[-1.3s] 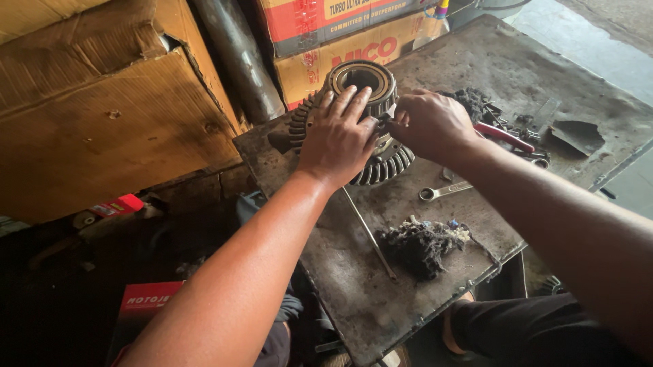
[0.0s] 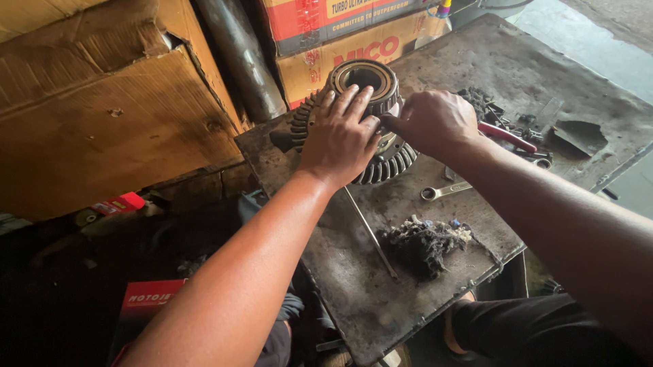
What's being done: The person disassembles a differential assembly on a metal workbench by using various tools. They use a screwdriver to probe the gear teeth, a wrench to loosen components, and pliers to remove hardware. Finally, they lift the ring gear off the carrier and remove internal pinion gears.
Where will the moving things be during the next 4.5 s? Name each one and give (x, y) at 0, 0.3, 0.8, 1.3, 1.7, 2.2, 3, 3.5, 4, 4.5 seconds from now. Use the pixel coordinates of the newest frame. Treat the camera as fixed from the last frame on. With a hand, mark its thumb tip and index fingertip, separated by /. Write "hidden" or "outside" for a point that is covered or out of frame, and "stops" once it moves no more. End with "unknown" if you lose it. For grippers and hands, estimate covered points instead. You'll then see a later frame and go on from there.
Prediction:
right hand: (386, 125)/(407, 129) (384, 121)/(398, 117) (384, 120)/(393, 114) (383, 124)/(399, 121) (383, 123)/(398, 122) (384, 121)/(406, 126) (385, 120)/(404, 122) (383, 122)/(398, 119) (385, 121)/(404, 121) (383, 119)/(405, 120)

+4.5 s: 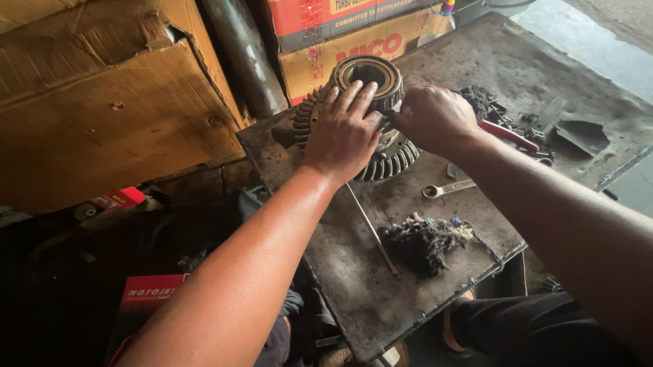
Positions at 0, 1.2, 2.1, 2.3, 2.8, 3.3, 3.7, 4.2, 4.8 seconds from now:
metal bolt: (387, 117) (388, 119) (388, 117) (388, 116) (375, 127) stops
left hand: (379, 132)/(376, 118) (380, 131)/(377, 118) (380, 125)/(375, 114) (380, 128)/(376, 113) (378, 125)/(375, 99) (366, 134)/(348, 64) (367, 133)/(349, 65) (363, 133)/(349, 71) (367, 144)/(358, 73)
right hand: (385, 117)/(407, 119) (388, 117)/(404, 117) (388, 119)/(400, 116) (389, 117)/(402, 112) (374, 136)/(385, 122) (376, 134)/(392, 126) (375, 137)/(391, 125) (373, 132)/(390, 121) (380, 135)/(385, 119)

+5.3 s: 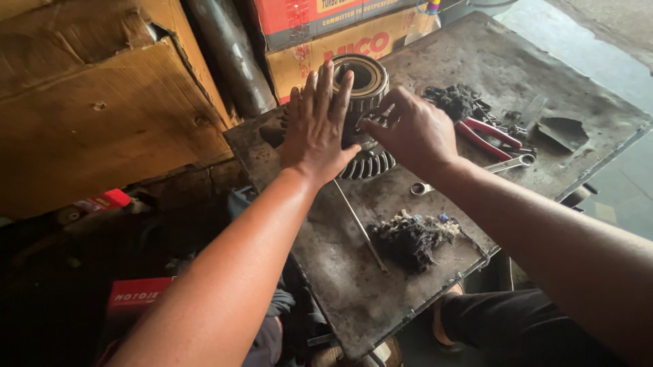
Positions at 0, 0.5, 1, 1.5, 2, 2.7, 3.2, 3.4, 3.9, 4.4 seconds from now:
metal bolt: (361, 125) (366, 122) (365, 123) (367, 124) (366, 122) (372, 117) (376, 115) (378, 109) (377, 107) (396, 86)
left hand: (362, 151)/(347, 71) (364, 151)/(350, 73) (363, 145)/(355, 74) (364, 141)/(354, 74) (367, 142)/(353, 73) (369, 139)/(352, 69) (368, 140)/(353, 72) (369, 140)/(353, 71) (377, 128)/(355, 69) (384, 101)/(364, 82)
right hand: (365, 127)/(388, 112) (373, 127)/(390, 102) (364, 134)/(369, 123) (363, 136)/(369, 121) (363, 128)/(377, 121) (371, 117)/(381, 115) (375, 120)/(385, 114) (380, 113)/(385, 113) (378, 110)/(387, 107) (386, 91)/(381, 75)

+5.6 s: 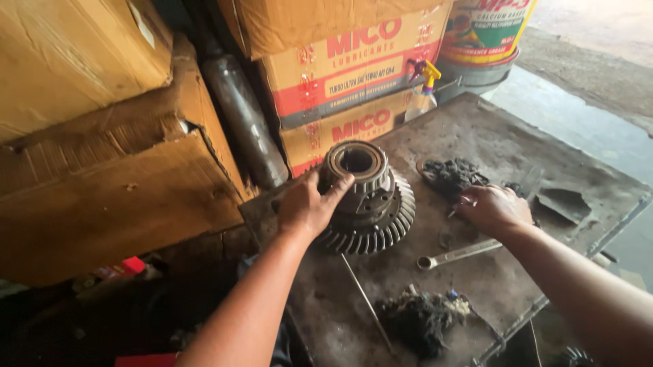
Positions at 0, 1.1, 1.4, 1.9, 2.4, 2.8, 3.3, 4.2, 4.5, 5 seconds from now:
differential assembly with ring gear and bearing: (361, 200) (354, 200) (356, 200) (350, 213) (364, 218) stops
long screwdriver with green handle: (356, 282) (356, 282) (356, 282) (356, 282) (356, 282) (356, 282) (336, 298) (385, 142) (439, 168) (460, 212)
left hand: (351, 179)/(319, 168) (345, 171)/(327, 169) (343, 170)/(329, 170) (343, 175)/(326, 172) (346, 173)/(328, 177) (382, 204)/(365, 169) (383, 194)/(365, 166) (382, 139)/(392, 151) (376, 220)/(362, 184) (376, 215)/(355, 195)
right hand: (455, 208)/(460, 196) (368, 168)/(380, 174) (365, 170)/(377, 170) (364, 175)/(374, 178) (405, 256)/(413, 247) (357, 293)/(381, 287) (355, 314)/(352, 310) (402, 172)/(397, 167) (418, 184)/(419, 185) (452, 224)/(452, 213)

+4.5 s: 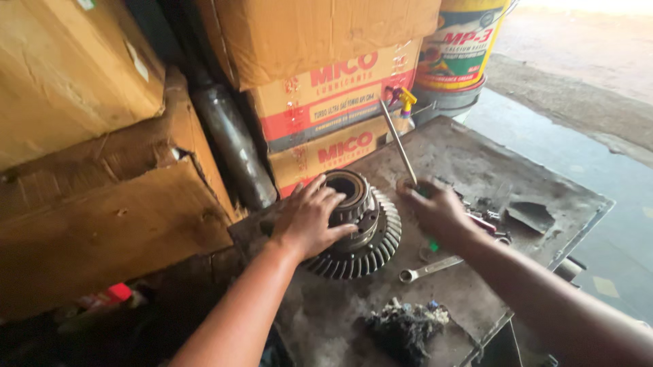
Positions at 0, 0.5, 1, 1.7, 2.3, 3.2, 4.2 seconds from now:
long screwdriver with green handle: (410, 173) (434, 214) (473, 228) (428, 250) (424, 236) (423, 228) (411, 218)
left hand: (357, 225)/(343, 191) (357, 220)/(338, 202) (357, 221)/(339, 206) (356, 219)/(337, 202) (359, 221)/(329, 164) (355, 225)/(330, 171) (361, 214)/(340, 162)
right hand: (394, 189)/(397, 190) (429, 225)/(429, 215) (477, 248)/(469, 237) (426, 268)/(439, 266) (421, 259)/(439, 259) (417, 240)/(426, 240) (419, 234)/(416, 220)

